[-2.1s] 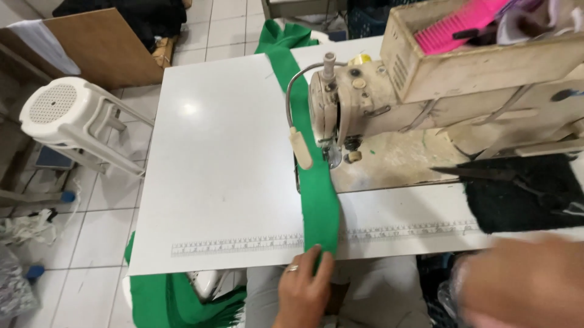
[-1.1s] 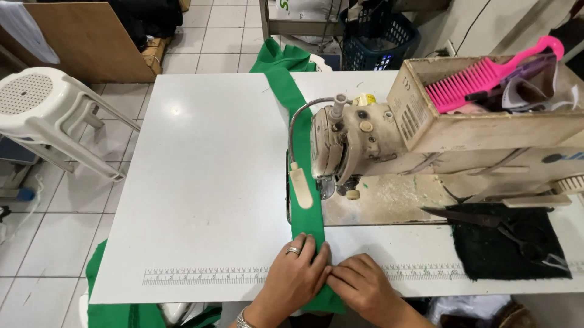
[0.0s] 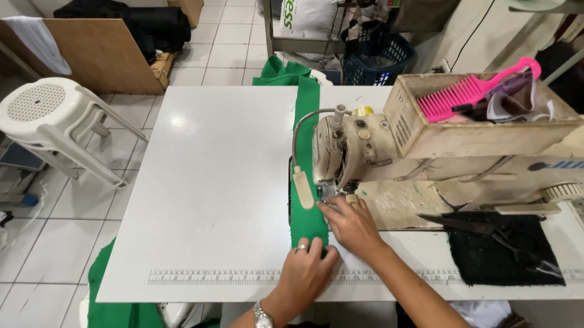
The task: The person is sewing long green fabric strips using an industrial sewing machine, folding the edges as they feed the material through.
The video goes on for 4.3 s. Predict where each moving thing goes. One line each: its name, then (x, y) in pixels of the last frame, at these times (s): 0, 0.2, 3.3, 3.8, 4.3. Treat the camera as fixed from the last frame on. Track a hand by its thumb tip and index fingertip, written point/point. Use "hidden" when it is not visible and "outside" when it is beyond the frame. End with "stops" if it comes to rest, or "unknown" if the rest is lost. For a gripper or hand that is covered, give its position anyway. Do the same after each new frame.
long green fabric strip: (308, 155) (306, 153) (297, 108) stops
long green fabric strip: hidden hidden (93, 310) outside outside
left hand: (325, 257)/(324, 255) (316, 250)/(319, 254) outside outside outside

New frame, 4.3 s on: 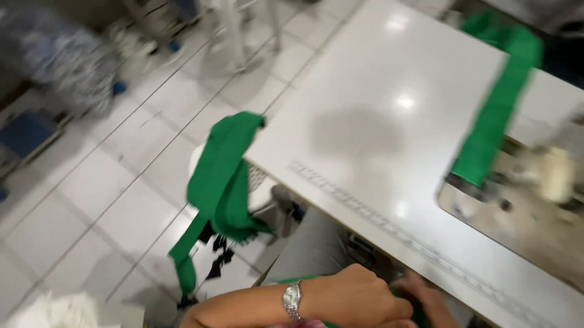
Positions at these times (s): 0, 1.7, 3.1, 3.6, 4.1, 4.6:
long green fabric strip: (294, 283) (494, 310) (459, 250) (458, 249) (465, 250) (502, 237)
left hand: (411, 326)/(387, 310) (484, 281)/(487, 284) (490, 210)/(484, 204) (473, 182)/(490, 170) (488, 185)/(495, 177) (505, 287)/(503, 287)
right hand: (399, 311)/(392, 287) outside/(512, 316) (481, 260)/(474, 251) (489, 228)/(485, 220) (501, 221)/(492, 205) (507, 256)/(502, 240)

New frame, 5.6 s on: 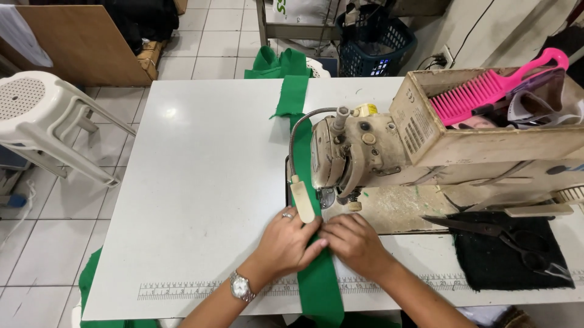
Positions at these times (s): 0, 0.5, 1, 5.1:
long green fabric strip: (318, 269) (309, 237) (311, 239) hidden
left hand: (329, 240)/(320, 221) (352, 321)/(335, 299) outside/(339, 305) unknown
right hand: (325, 239)/(321, 232) (330, 221)/(316, 206) (337, 290)/(326, 274) outside

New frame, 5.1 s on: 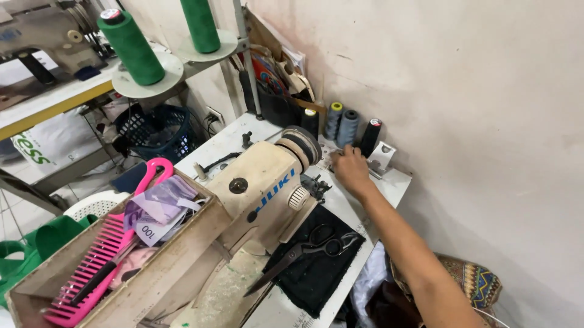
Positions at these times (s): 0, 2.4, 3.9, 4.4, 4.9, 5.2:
right hand: (334, 164)/(333, 157) (324, 178)/(326, 178) (335, 189)/(337, 185) outside outside outside

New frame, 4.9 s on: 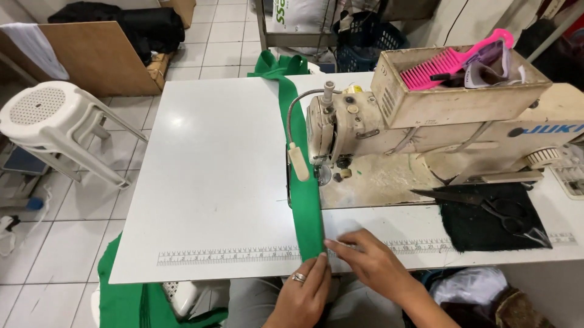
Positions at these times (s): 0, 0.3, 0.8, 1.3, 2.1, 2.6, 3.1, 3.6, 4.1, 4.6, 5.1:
long green fabric strip: (307, 210) (308, 202) (309, 185) (301, 140) (308, 194) (306, 163) (302, 137) (302, 136) (302, 126) (300, 135) (300, 135)
left hand: (325, 277)/(328, 264) (326, 269)/(334, 258) (329, 232)/(324, 216) (319, 197)/(318, 184) (326, 247)/(327, 241) (331, 225)/(322, 206) (319, 206)/(317, 203) (326, 240)/(328, 241) (331, 233)/(328, 213) (320, 196)/(312, 187) (319, 224)/(319, 230)
right hand: (343, 256)/(328, 245) (327, 251)/(320, 245) (328, 235)/(329, 235) (323, 204)/(320, 200) (327, 227)/(319, 221) (325, 229)/(324, 225) (324, 198)/(318, 192) (325, 207)/(313, 201) (327, 240)/(323, 232) (324, 203)/(319, 201) (323, 194)/(315, 186)

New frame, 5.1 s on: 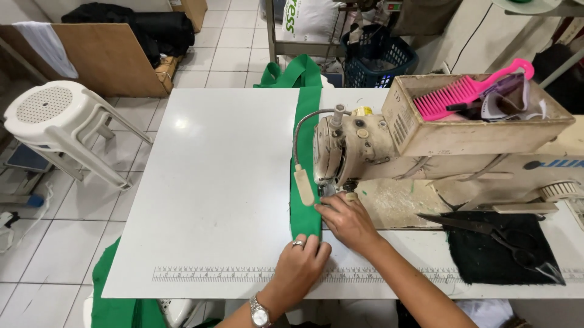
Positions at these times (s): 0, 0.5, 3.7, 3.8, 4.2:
long green fabric strip: (305, 155) (307, 147) (298, 135) stops
left hand: (320, 247)/(319, 254) (328, 242)/(326, 233) outside outside outside
right hand: (325, 215)/(317, 206) (327, 236)/(323, 229) unknown

